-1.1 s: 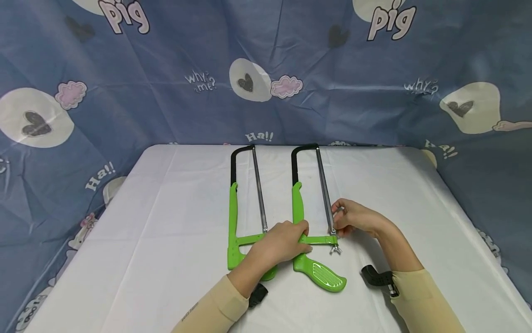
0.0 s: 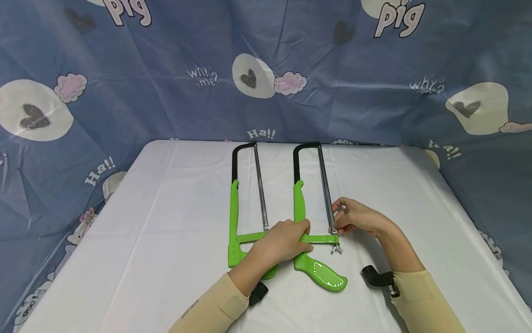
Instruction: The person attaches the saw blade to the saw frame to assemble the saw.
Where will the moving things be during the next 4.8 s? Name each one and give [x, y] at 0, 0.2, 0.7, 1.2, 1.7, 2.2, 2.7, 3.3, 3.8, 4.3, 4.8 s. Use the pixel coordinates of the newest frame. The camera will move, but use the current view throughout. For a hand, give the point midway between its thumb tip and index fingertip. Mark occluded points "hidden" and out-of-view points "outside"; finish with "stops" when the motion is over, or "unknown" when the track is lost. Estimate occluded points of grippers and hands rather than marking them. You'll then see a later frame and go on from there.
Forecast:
thin metal saw blade: [326, 187] [325, 187] [322, 188] [323, 188] [326, 177] [335, 177] [329, 181] [325, 184] stops

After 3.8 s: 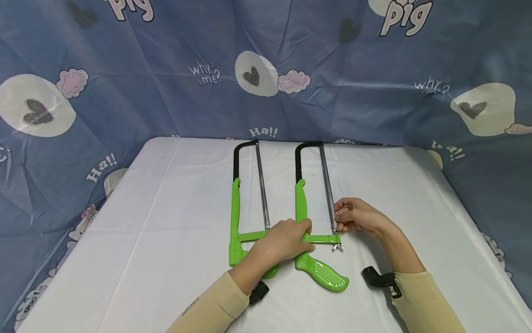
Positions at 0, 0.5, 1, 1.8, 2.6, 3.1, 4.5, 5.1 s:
right hand: [329, 215] [329, 213] [328, 213] [328, 214] [331, 222] [335, 231] [333, 249] [331, 249]

